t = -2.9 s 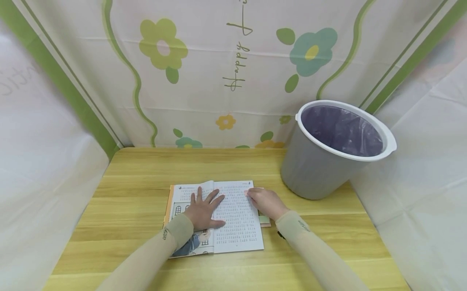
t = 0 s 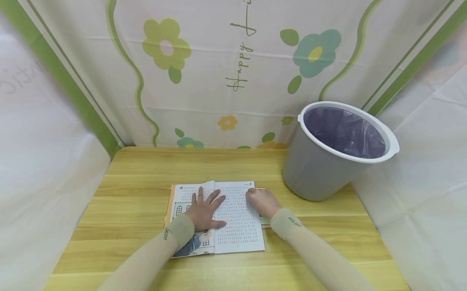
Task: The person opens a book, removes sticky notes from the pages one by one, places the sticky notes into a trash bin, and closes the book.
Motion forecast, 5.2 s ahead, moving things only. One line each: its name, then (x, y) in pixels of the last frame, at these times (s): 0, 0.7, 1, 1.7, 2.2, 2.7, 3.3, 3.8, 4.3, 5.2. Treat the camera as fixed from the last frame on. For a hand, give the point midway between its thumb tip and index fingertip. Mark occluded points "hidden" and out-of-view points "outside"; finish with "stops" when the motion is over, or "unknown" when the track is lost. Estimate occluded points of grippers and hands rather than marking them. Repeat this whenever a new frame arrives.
small pink sticky note: (247, 193) (248, 193) (248, 193) (250, 191) (264, 170) (316, 133) (340, 126) (339, 120) (332, 125) hidden
right hand: (250, 197) (253, 196) (252, 195) (254, 192) (271, 174) (324, 137) (347, 129) (347, 121) (337, 127) (335, 142)

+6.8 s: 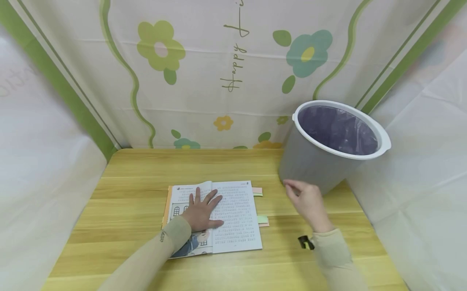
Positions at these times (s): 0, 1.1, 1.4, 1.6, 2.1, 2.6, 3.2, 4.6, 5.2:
left hand: (222, 211) (211, 219) stops
right hand: (286, 186) (256, 208) (254, 208) (253, 208) (253, 205) (244, 206) (231, 208) (199, 236) (199, 236)

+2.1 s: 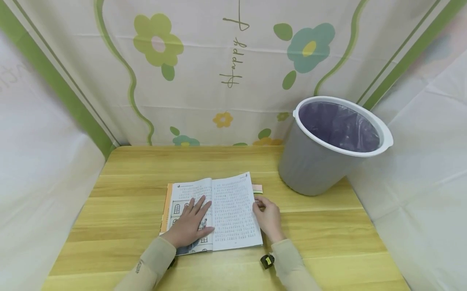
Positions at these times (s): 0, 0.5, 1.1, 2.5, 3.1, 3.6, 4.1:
right hand: (253, 202) (244, 204) (231, 206) (199, 234) (199, 235) (216, 225) (234, 214)

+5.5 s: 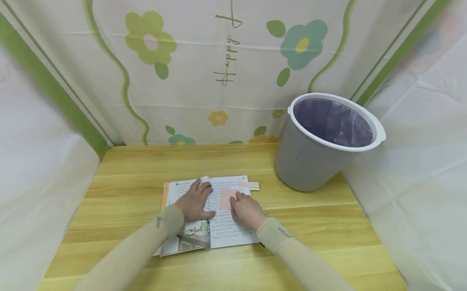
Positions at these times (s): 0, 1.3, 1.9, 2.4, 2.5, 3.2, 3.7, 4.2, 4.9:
right hand: (230, 206) (222, 203) (224, 204) (224, 203) (224, 204) (223, 203) (222, 202) (223, 200) (224, 198)

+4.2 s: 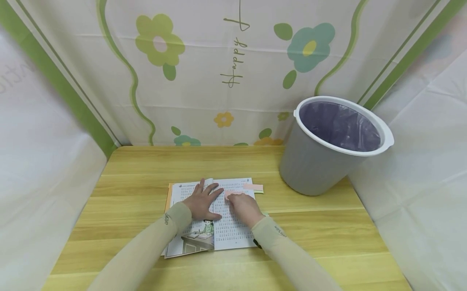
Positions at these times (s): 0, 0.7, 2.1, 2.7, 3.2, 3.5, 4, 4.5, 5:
right hand: (227, 202) (228, 200) (231, 202) (232, 200) (233, 200) (234, 200) (234, 200) (236, 199) (240, 197)

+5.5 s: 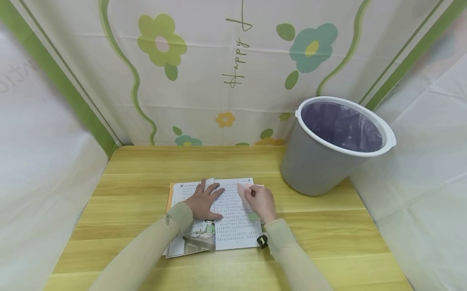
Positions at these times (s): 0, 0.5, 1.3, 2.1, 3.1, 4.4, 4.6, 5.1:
square pink sticky note: (243, 193) (246, 192) (256, 196) (264, 206) (306, 163) (343, 122) (340, 124) (335, 128)
right hand: (246, 194) (249, 191) (261, 197) (271, 207) (320, 167) (355, 122) (353, 124) (346, 129)

